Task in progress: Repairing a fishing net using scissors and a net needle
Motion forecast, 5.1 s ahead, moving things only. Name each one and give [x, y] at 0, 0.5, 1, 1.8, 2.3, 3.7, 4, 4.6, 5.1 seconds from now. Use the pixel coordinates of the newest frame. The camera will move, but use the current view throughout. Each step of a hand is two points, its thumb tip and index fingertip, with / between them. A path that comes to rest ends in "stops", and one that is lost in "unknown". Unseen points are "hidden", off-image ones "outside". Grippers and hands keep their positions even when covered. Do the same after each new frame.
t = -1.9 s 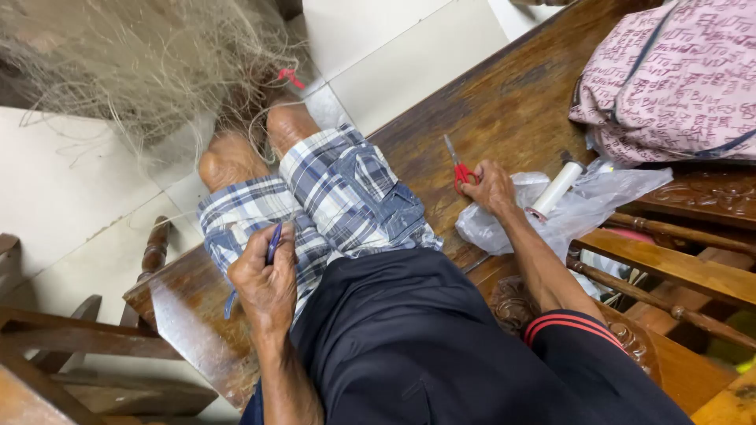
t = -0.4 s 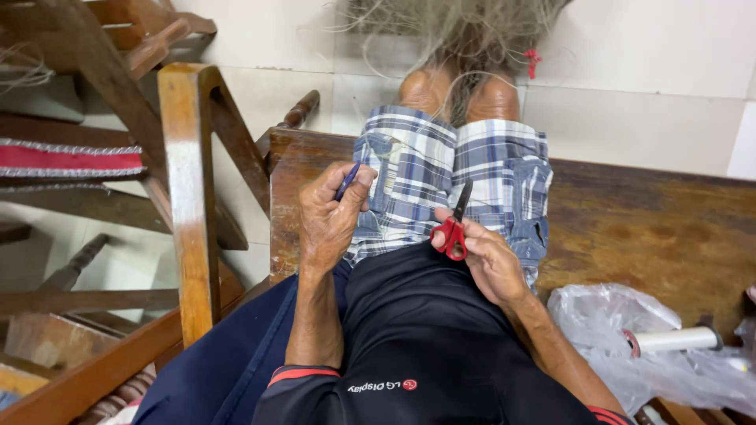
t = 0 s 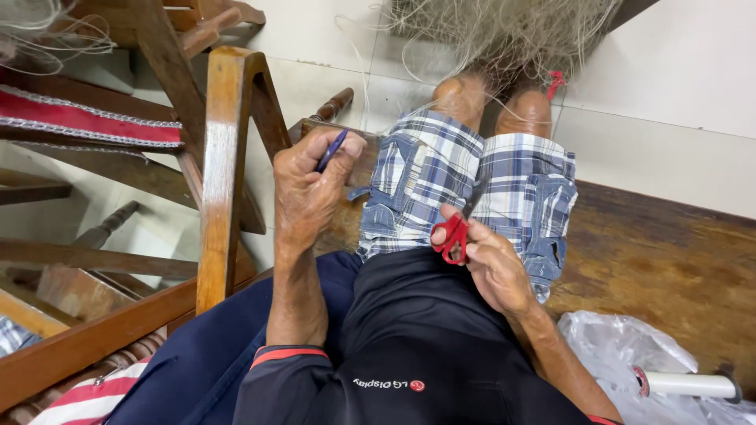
red-handled scissors: [452, 234] [481, 238] [454, 253] [384, 215] [386, 211] [392, 188] [389, 184] [391, 182] [409, 194]
blue pen-like net needle: [331, 151] [305, 136] [305, 144] [302, 178] [302, 181] [304, 197] [304, 199] [310, 198] [315, 196]
left hand: [358, 139]/[362, 144] [331, 137]/[339, 151] [328, 151]/[331, 166] [322, 180]/[328, 184] [322, 182]/[332, 188] [327, 193]/[333, 202] [326, 196]/[331, 205] [331, 196]/[335, 208] [337, 196]/[341, 208]
right hand: [469, 253]/[448, 208] [477, 266]/[464, 221] [465, 295]/[425, 243] [410, 258]/[359, 228] [407, 251]/[360, 222] [410, 224]/[366, 198] [407, 219]/[366, 195] [398, 217]/[377, 194] [426, 236]/[383, 200]

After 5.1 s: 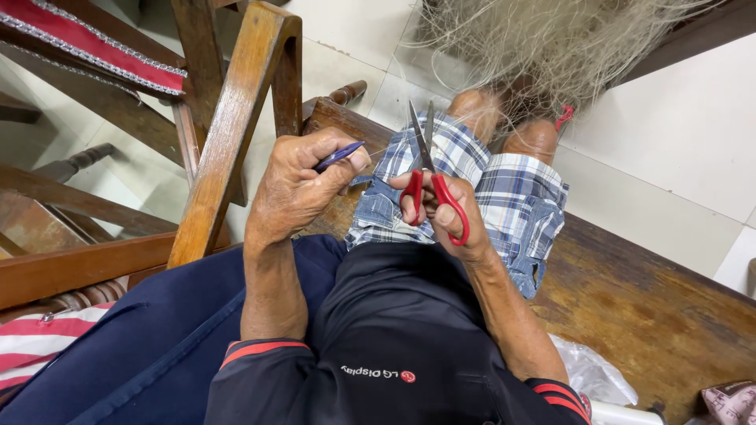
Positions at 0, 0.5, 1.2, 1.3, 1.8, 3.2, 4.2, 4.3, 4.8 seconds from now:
red-handled scissors: [429, 175] [431, 173] [427, 171] [429, 171] [409, 218] [533, 189] [586, 191] [608, 193] [550, 249]
blue pen-like net needle: [338, 156] [335, 155] [337, 155] [336, 155] [318, 144] [347, 162] stops
strand of clear fishing line: [380, 151] [378, 150] [379, 149] [378, 149] hidden hidden [474, 168] [479, 171] [483, 155]
left hand: [368, 156]/[369, 168] [363, 155]/[365, 168] [363, 155]/[364, 168] [362, 153]/[363, 167] [344, 141]/[347, 154] [464, 105]/[447, 100] [433, 123]/[448, 131] [436, 123]/[450, 133] [440, 122]/[460, 129]
right hand: [440, 217]/[399, 178] [444, 210]/[402, 176] [436, 210]/[400, 179] [436, 211]/[399, 180] [400, 246]/[392, 207] [503, 193]/[514, 176] [582, 215]/[562, 164] [602, 221]/[580, 164] [495, 259]/[535, 219]

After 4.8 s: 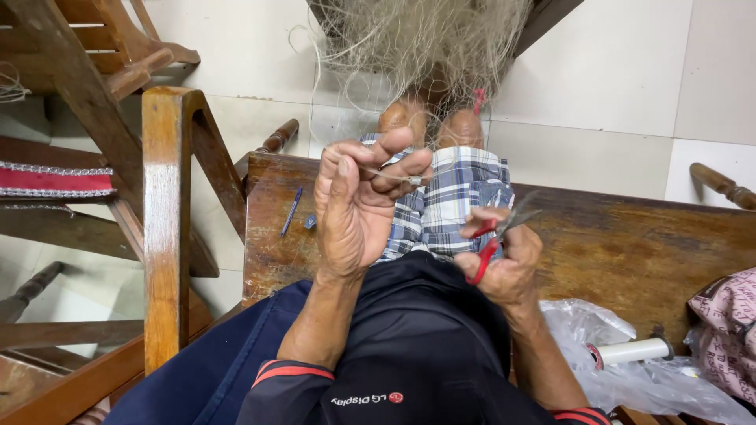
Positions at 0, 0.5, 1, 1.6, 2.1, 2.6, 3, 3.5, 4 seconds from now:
red-handled scissors: [496, 236] [471, 229] [470, 229] [464, 230] [463, 226] [458, 224] stops
strand of clear fishing line: [396, 178] [397, 188] [395, 197] [401, 198] [401, 201] stops
left hand: [345, 162]/[366, 162] [343, 171]/[364, 170] [345, 178]/[366, 186] [357, 183]/[378, 192] [363, 191]/[382, 199] stops
right hand: [451, 262]/[474, 212] [463, 236]/[477, 203] [457, 243]/[476, 202] [448, 249]/[471, 208] [449, 243]/[470, 204] [458, 230]/[471, 207] [461, 221]/[474, 208] [437, 246]/[460, 210] [440, 241]/[464, 209]

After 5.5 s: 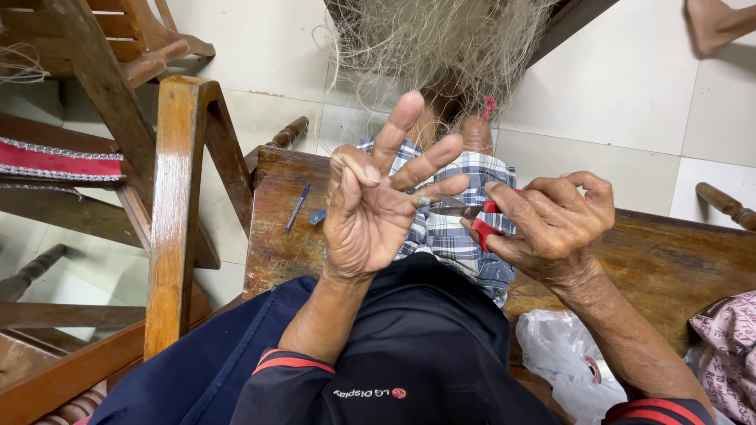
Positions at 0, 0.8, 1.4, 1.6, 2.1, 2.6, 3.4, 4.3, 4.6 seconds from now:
red-handled scissors: [474, 213] [473, 212] [494, 220] [534, 237] [469, 187] [477, 175] [568, 210] [604, 207] [621, 207]
strand of clear fishing line: [411, 198] [412, 204] [410, 201] [397, 193] [370, 195] [382, 207] [448, 204] [458, 205] [463, 208]
left hand: [353, 176]/[373, 185] [363, 187]/[383, 197] [358, 181]/[378, 191] [346, 169]/[369, 186] [278, 166]/[300, 181] [298, 175]/[308, 190] [361, 176]/[367, 186] [355, 168]/[360, 167] [373, 160]/[383, 158]
right hand: [474, 212]/[495, 190] [464, 215]/[488, 193] [461, 224]/[496, 201] [485, 245]/[515, 207] [458, 202]/[439, 178] [495, 180]/[462, 155] [580, 212]/[561, 183] [632, 208]/[602, 191] [651, 209]/[618, 190]

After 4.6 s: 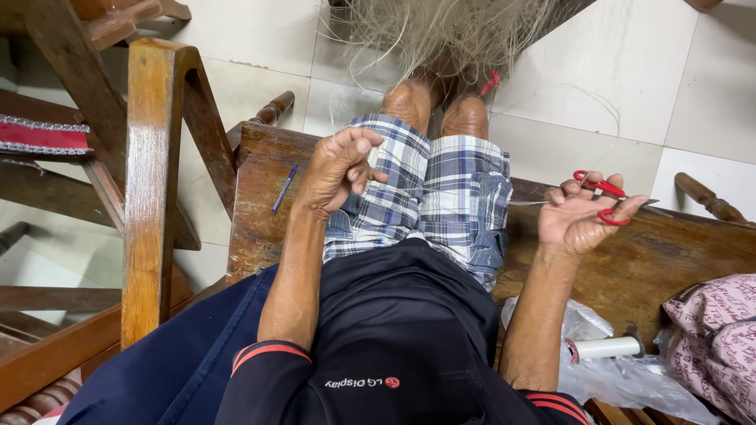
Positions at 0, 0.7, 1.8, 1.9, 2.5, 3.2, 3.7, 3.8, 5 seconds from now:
red-handled scissors: [617, 198] [615, 202] [617, 206] [617, 207] [630, 208] [620, 210] [588, 212] [576, 209] [538, 212]
strand of clear fishing line: [461, 196] [458, 183] [446, 171] [446, 172] [464, 171] [472, 166] [460, 186] [516, 201] [489, 216]
left hand: [369, 143]/[379, 141] [331, 128]/[340, 136] [296, 141]/[306, 139] [310, 134]/[322, 124] [312, 97]/[321, 105] [297, 88]/[309, 97] [271, 88]/[304, 77] [288, 107]/[322, 96] [440, 200]/[450, 207]
right hand: [646, 201]/[614, 181] [649, 206]/[617, 186] [652, 206]/[618, 192] [654, 207]/[620, 193] [668, 214]/[634, 195] [654, 214]/[624, 193] [612, 212]/[589, 190] [598, 208]/[576, 187] [546, 221]/[516, 192]

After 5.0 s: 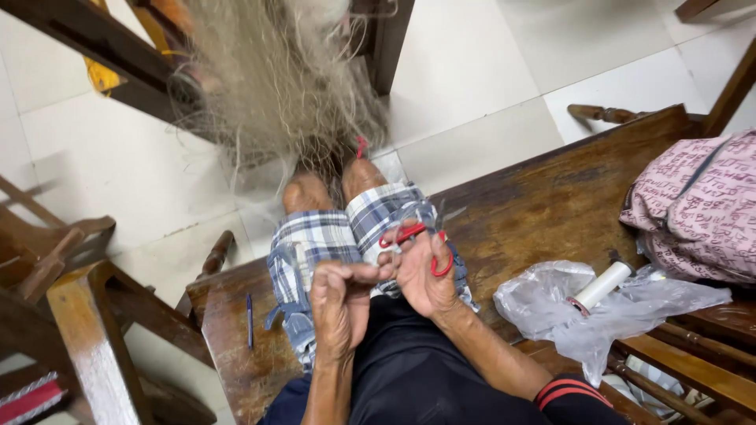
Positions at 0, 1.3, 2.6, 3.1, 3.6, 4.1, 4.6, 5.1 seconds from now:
red-handled scissors: [428, 233] [454, 209] [464, 199] [479, 199] [483, 202] [481, 202] [472, 205] [478, 195]
strand of clear fishing line: [387, 262] [390, 265] [327, 249] [337, 244] [413, 236] [420, 242] [365, 252] [353, 244]
left hand: [333, 278]/[349, 276] [290, 305]/[311, 303] [164, 282]/[179, 275] [175, 268]/[187, 263] [231, 257]/[239, 249] [348, 265]/[392, 224] [258, 248]/[266, 247] [196, 268]/[205, 262]
right hand: [436, 237]/[405, 226] [469, 199]/[443, 195] [463, 195]/[441, 187] [481, 197]/[456, 186] [487, 207]/[456, 189] [482, 217]/[454, 191] [485, 210]/[448, 194] [488, 195]/[458, 182]

